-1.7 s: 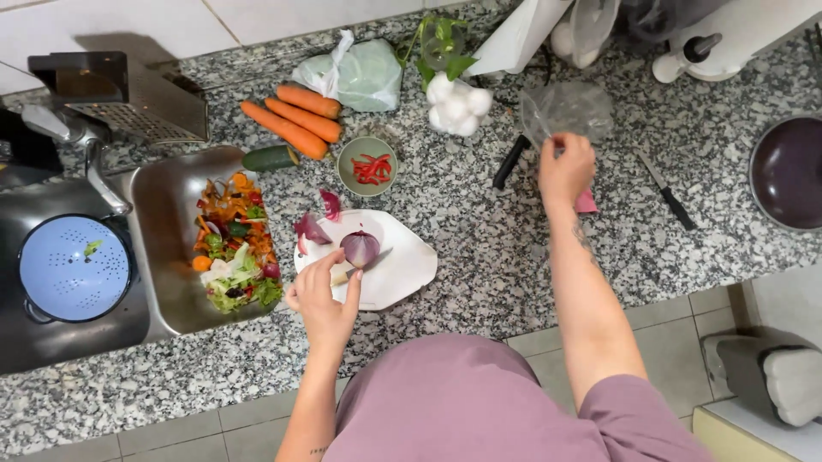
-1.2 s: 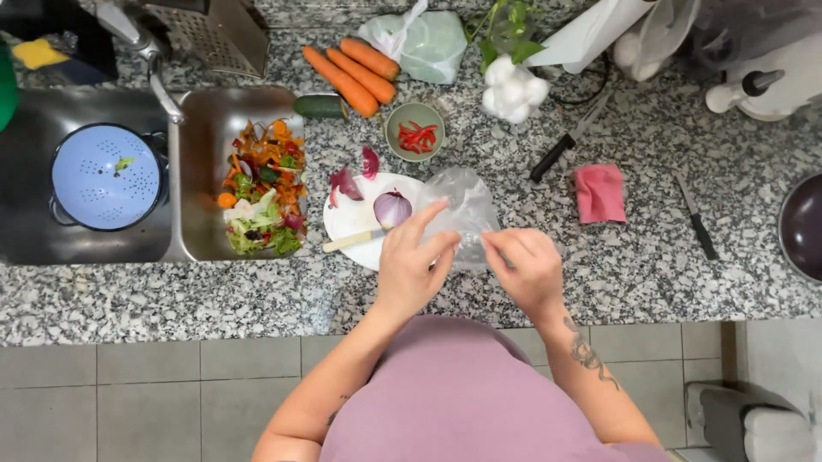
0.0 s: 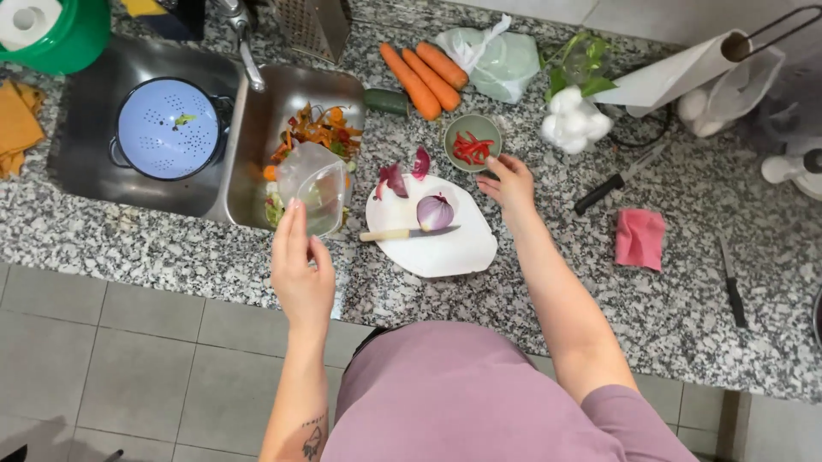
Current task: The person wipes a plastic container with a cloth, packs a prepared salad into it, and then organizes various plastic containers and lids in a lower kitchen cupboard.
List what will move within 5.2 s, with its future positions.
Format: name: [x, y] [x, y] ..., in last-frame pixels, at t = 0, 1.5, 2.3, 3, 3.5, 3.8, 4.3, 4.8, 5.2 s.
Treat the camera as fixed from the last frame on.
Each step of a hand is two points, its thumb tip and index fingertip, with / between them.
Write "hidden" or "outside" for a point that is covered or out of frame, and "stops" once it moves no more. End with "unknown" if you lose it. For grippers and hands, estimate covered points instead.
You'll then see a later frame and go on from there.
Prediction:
clear plastic zip bag: [312, 186] [383, 179] [388, 190] [447, 184] [533, 205] [526, 199] [521, 182] stops
small green bowl of red pepper strips: [473, 142] [433, 235] [445, 219] [470, 221] [534, 201] [533, 188] [528, 159] stops
left hand: [309, 238]/[301, 203] [393, 251]/[410, 222] [431, 257]/[457, 230] [453, 266]/[492, 244] [523, 264]/[553, 254] [528, 253]/[555, 248] [509, 245]/[537, 232] [390, 173]/[396, 152] [375, 215]/[377, 194]
right hand: [490, 155]/[499, 157] [451, 255]/[460, 231] [460, 249]/[474, 224] [466, 269]/[500, 197] [530, 233]/[569, 223] [531, 217]/[557, 204] [518, 198]/[544, 192] [576, 249]/[604, 231] [560, 245]/[569, 234]

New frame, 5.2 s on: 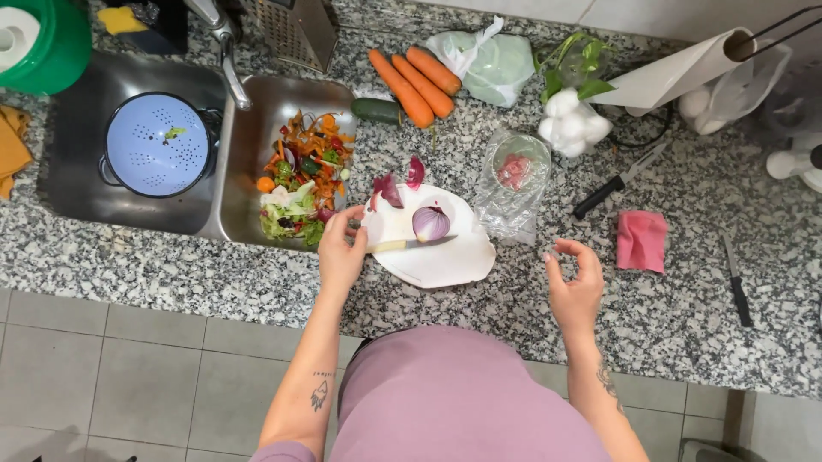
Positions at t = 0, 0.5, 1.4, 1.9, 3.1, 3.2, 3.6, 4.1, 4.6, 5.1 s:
dark red onion outer piece: [388, 191] [388, 191] [388, 191] [388, 191] [385, 193] [386, 191] [387, 192] [389, 201] [386, 217] [384, 208]
left hand: [361, 230]/[363, 208] [405, 239]/[407, 231] [562, 304]/[557, 303] [570, 344]/[568, 337] [402, 216]/[387, 177] [398, 213]/[386, 174] [396, 214]/[389, 171] [398, 219]/[392, 183] [397, 235]/[389, 202] [435, 250]/[413, 203]
right hand: [550, 254]/[559, 244] [544, 293]/[544, 292] [638, 321]/[636, 317] [687, 291]/[679, 286] [557, 309]/[552, 300] [542, 313]/[538, 304] [541, 307]/[535, 301] [518, 286]/[510, 279] [516, 283]/[507, 277] [514, 288]/[511, 285]

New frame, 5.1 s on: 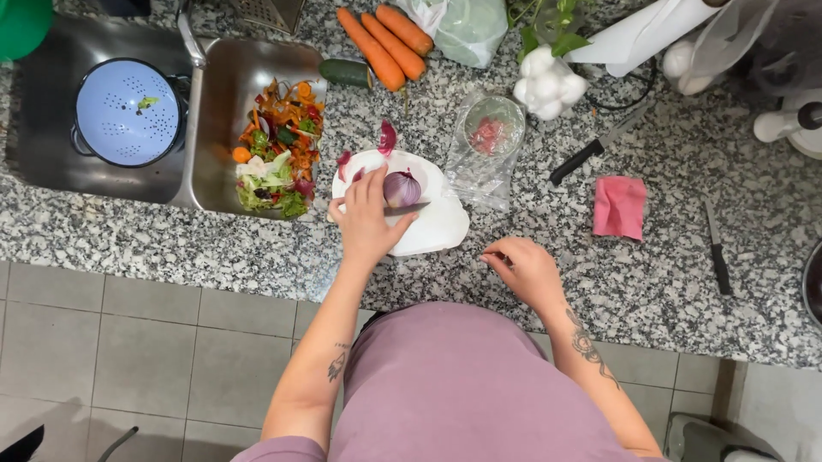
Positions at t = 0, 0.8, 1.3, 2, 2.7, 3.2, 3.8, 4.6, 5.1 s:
clear plastic zip bag: [484, 149] [484, 149] [457, 127] [462, 118] [483, 149] [523, 177] [507, 175] [533, 207] [541, 218]
small green bowl of red pepper strips: [493, 127] [493, 127] [493, 127] [493, 127] [493, 127] [493, 127] [493, 127] [551, 190] [600, 249]
peeled red onion half: [401, 189] [465, 250] [439, 231] stops
cut cucumber piece: [345, 73] [345, 73] [345, 73] [437, 174] [563, 247] [540, 230] [506, 195] [555, 227] [589, 283]
left hand: [409, 218]/[384, 168] [458, 274]/[485, 215] [397, 143]/[402, 127] [441, 194]/[437, 150] [453, 162]/[457, 157] [530, 216]/[526, 214] [499, 231]/[501, 228] [516, 254]/[498, 239] [537, 262]/[520, 260]
right hand: [487, 254]/[485, 252] [498, 238]/[484, 237] [539, 244]/[531, 240] [474, 232]/[483, 208] [547, 258]/[567, 235] [539, 229]/[539, 231] [540, 229]/[541, 223] [569, 229]/[573, 222] [581, 250]/[581, 244]

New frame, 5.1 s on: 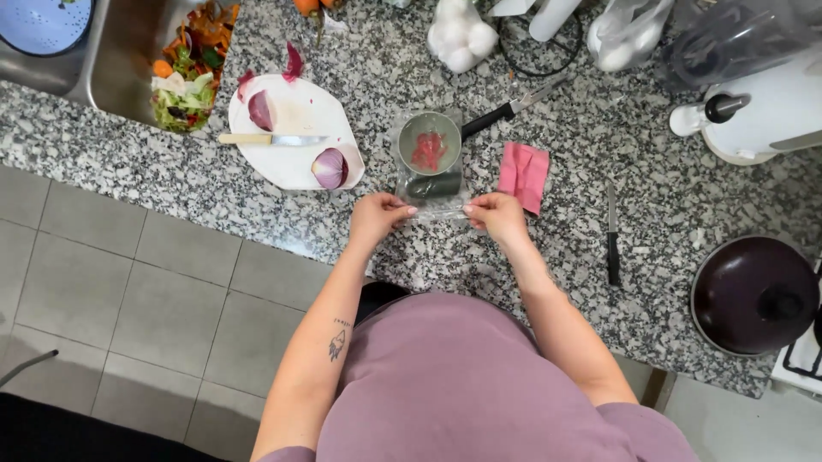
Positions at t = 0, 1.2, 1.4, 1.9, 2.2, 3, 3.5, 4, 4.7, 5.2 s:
clear plastic zip bag: [430, 167] [425, 171] [426, 176] [414, 187] [414, 189] [413, 195] [420, 198] [441, 201] stops
left hand: [416, 210]/[404, 208] [411, 208]/[406, 211] [418, 207]/[415, 215] [401, 223]/[395, 228] [405, 230]/[402, 235] [373, 214]/[374, 221] [385, 221]/[374, 222] [434, 250]/[413, 232] [438, 245]/[413, 229] [438, 241]/[409, 228]
right hand: [467, 209]/[472, 205] [455, 210]/[456, 214] [446, 217]/[448, 221] [406, 236]/[409, 239] [406, 241]/[414, 241] [410, 245]/[419, 251] [425, 237]/[430, 242] [454, 237]/[459, 244] [445, 240]/[450, 244] [473, 222]/[478, 226]

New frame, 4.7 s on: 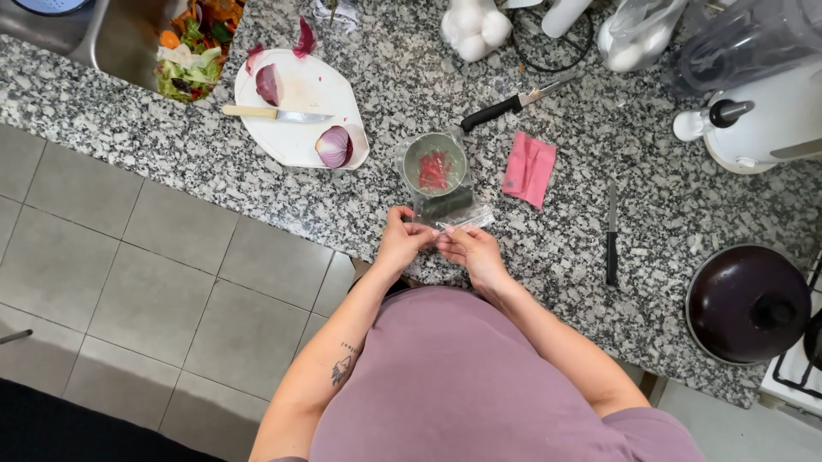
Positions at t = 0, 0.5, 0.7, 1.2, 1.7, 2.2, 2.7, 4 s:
left hand: [437, 232]/[414, 215] [438, 228]/[410, 215] [435, 229]/[408, 215] [427, 235]/[396, 222] [350, 231]/[332, 232] [261, 228]/[258, 231] [124, 214]/[128, 215] outside
right hand: [445, 226]/[449, 232] [475, 209]/[479, 214] [474, 209]/[479, 213] [517, 182]/[508, 195] [519, 180]/[508, 181] [427, 153]/[422, 154] [216, 108]/[220, 113] outside

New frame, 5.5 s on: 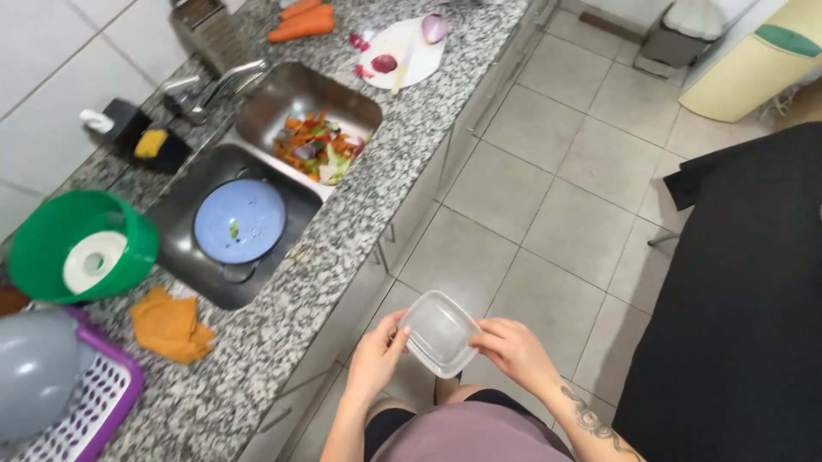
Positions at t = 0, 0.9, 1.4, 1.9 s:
small clear plastic container: [441, 334] [491, 33] [475, 16] [475, 16]
left hand: [405, 328]/[409, 314] [482, 42]/[473, 43] [485, 191]/[480, 195] [434, 210]/[427, 219]
right hand: [475, 344]/[471, 341] [596, 156]/[594, 147] [594, 125]/[585, 125] [633, 212]/[626, 212]

